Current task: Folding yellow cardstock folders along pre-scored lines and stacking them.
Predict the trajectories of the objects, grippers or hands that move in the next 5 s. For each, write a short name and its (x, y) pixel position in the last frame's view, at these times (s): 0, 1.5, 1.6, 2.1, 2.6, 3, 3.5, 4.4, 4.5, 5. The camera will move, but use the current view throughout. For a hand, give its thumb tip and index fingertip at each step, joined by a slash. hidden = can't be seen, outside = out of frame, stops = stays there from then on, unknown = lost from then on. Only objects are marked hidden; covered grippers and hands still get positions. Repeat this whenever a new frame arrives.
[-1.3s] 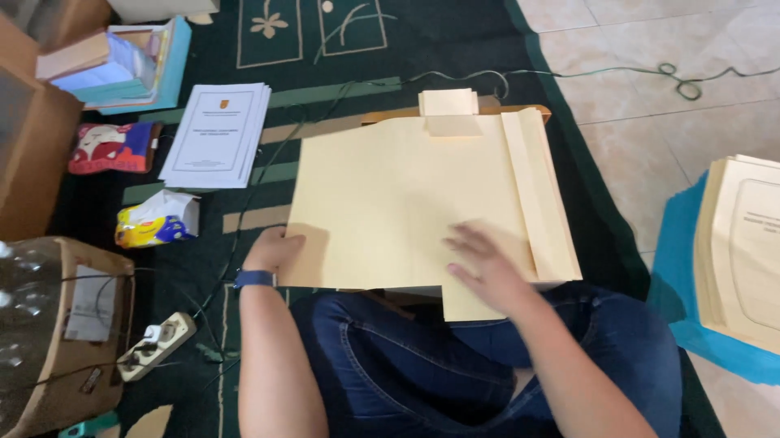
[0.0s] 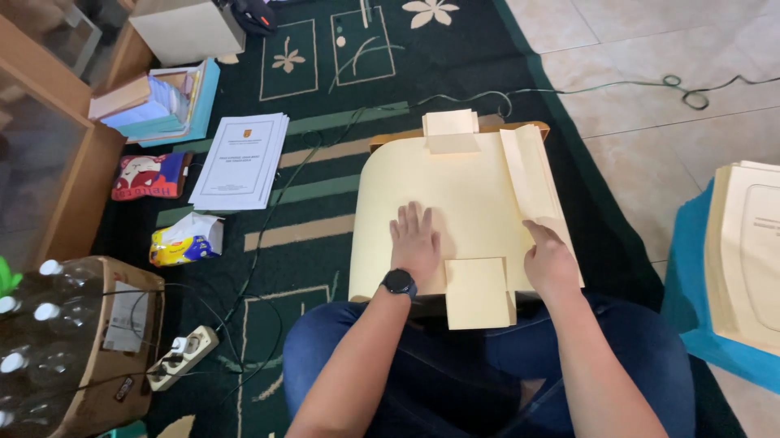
left hand: (435, 235)/(428, 211) (422, 238)/(418, 209) stops
right hand: (537, 252)/(526, 224) (495, 214)/(511, 181) (490, 249)/(509, 206) (450, 321)/(445, 246) (503, 292)/(516, 232) (431, 195)/(446, 165) (410, 140)/(435, 124) (504, 243)/(524, 214) (510, 260)/(526, 230) (461, 315)/(459, 235)

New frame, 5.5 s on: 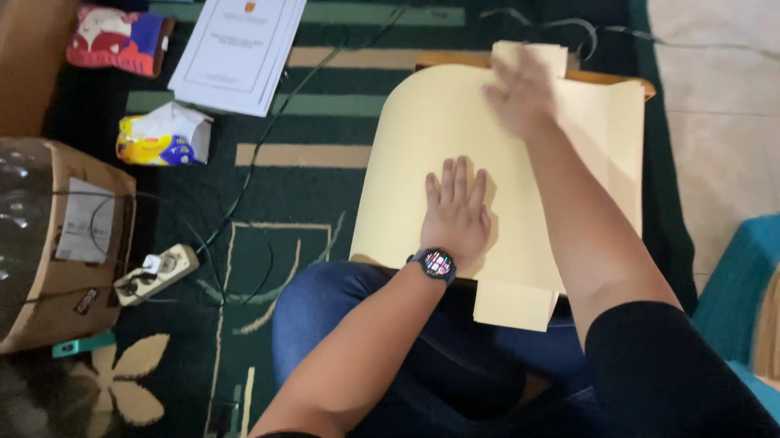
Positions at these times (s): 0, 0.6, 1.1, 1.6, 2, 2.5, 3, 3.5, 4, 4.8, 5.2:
yellow cardstock folder: (500, 180) (499, 178) (479, 169) stops
yellow cardstock folder: outside outside outside outside outside outside (575, 179) (548, 175) (541, 183) stops
left hand: (484, 210)/(477, 169) (484, 215)/(485, 175) (565, 254)/(571, 222) (600, 262)/(597, 223) (595, 269)/(597, 229) (600, 263)/(601, 225) (505, 206)/(479, 184) (487, 216)/(470, 179) (496, 215)/(495, 199) (485, 217)/(472, 194) (485, 216)/(473, 198)
right hand: (490, 88)/(497, 58) (563, 204)/(603, 178) (623, 263)/(622, 243) (742, 357)/(772, 329) (771, 372)/(777, 360) outside (526, 267)/(515, 234) (600, 247)/(617, 239) (612, 257)/(625, 235) (604, 252)/(622, 233) (621, 230)/(571, 207)

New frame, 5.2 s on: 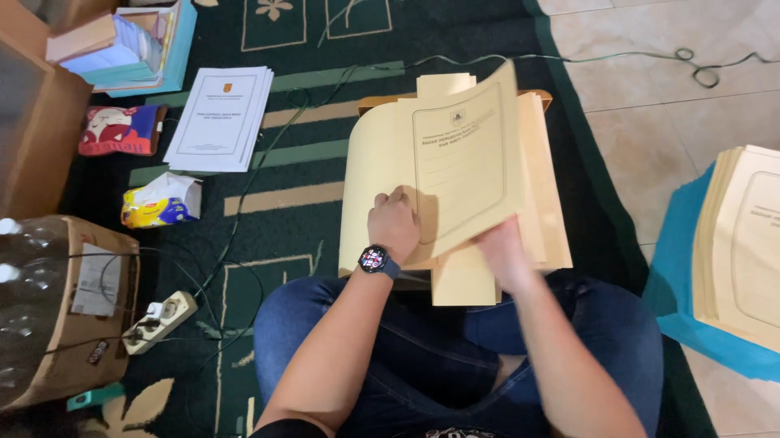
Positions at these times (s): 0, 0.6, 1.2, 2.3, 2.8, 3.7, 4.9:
yellow cardstock folder: (461, 176) (420, 185) (442, 187) (441, 193) (438, 190) (436, 190) (443, 184)
left hand: (413, 213)/(404, 201) (281, 219)/(289, 194) (431, 206)/(429, 179) (425, 210)/(423, 182) (424, 212)/(421, 183) (423, 208)/(420, 180) (427, 206)/(416, 174)
right hand: (512, 199)/(480, 192) (414, 264)/(411, 233) (453, 228)/(470, 209) (495, 135)/(515, 110) (490, 124)/(512, 99) (460, 291)/(443, 220) (430, 109)/(447, 82)

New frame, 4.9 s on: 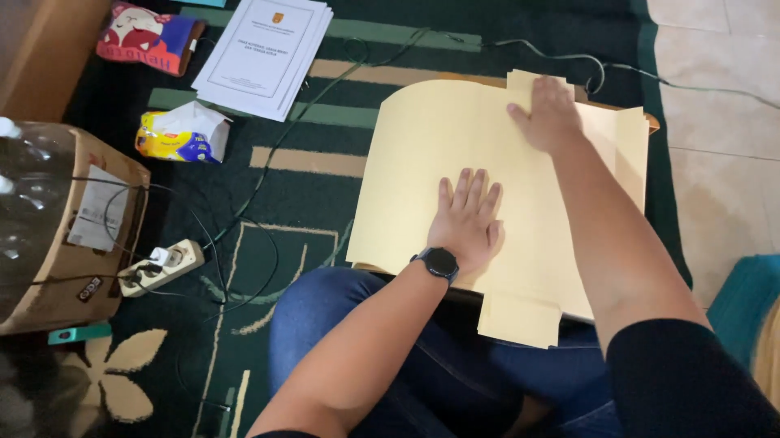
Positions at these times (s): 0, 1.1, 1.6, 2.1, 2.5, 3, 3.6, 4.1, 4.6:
yellow cardstock folder: outside outside outside outside outside outside outside hidden (584, 244)
left hand: (496, 224)/(491, 184) (499, 233)/(495, 194) (504, 239)/(494, 193) (529, 271)/(538, 227) (539, 273)/(539, 228) (536, 271)/(538, 227) (526, 273)/(533, 229) (530, 268)/(524, 251) (482, 210)/(460, 182)
right hand: (514, 107)/(541, 80) (576, 277)/(606, 248) (550, 260)/(587, 228) (578, 257)/(588, 229) outside (766, 407)/outside outside outside (592, 260)/(612, 236)

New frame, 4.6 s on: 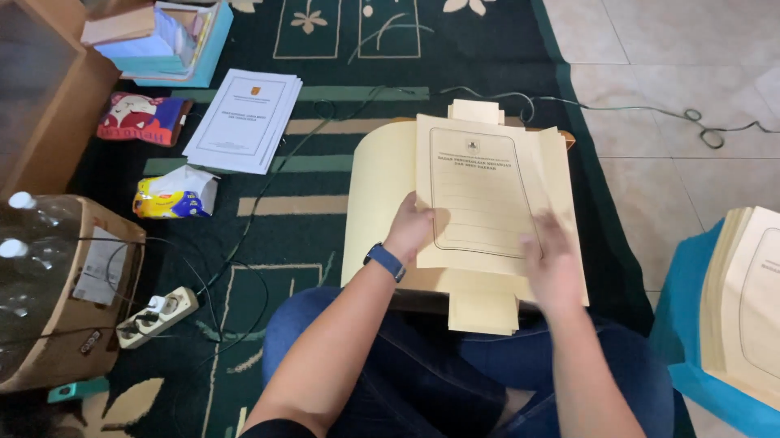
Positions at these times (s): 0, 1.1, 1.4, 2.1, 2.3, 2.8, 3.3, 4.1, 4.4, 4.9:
yellow cardstock folder: (485, 198) (478, 203) (437, 196) (444, 206) (442, 204) (459, 210) (465, 209) (452, 197) (450, 201) (442, 211)
left hand: (431, 209)/(412, 192) (395, 165)/(433, 180) (300, 147)/(320, 158) (310, 227)/(306, 226) (305, 221)/(302, 219) (370, 208)/(358, 189) (467, 227)/(450, 196) (478, 284)/(481, 213) (489, 270)/(482, 217) (457, 227)/(444, 196)
right hand: (525, 236)/(537, 214) (439, 271)/(433, 234) (424, 274)/(417, 247) (551, 252)/(575, 227) (568, 247)/(566, 240) (574, 253)/(579, 237) (545, 258)/(546, 229) (511, 143)/(534, 120) (506, 163)/(531, 140) (475, 293)/(488, 233)

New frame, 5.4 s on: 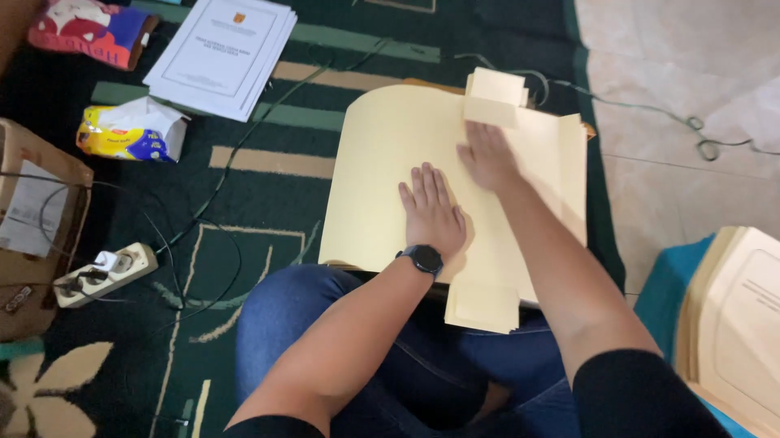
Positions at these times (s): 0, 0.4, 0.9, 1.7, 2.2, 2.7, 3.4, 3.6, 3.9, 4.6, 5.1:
yellow cardstock folder: (741, 322) (741, 322) (741, 322) (741, 322) (741, 322) outside outside outside outside outside outside
left hand: (457, 207)/(436, 173) (456, 205)/(435, 167) (454, 210)/(436, 172) (466, 215)/(457, 176) (505, 268)/(504, 227) unknown
right hand: (460, 149)/(470, 122) (472, 119)/(487, 90) (523, 197)/(553, 177) (499, 272)/(545, 243) (680, 351)/(709, 358) (675, 359)/(698, 360) (669, 364)/(705, 356) (681, 364)/(711, 362) (677, 370)/(699, 360) (704, 370)/(704, 359) (694, 365)/(700, 355)

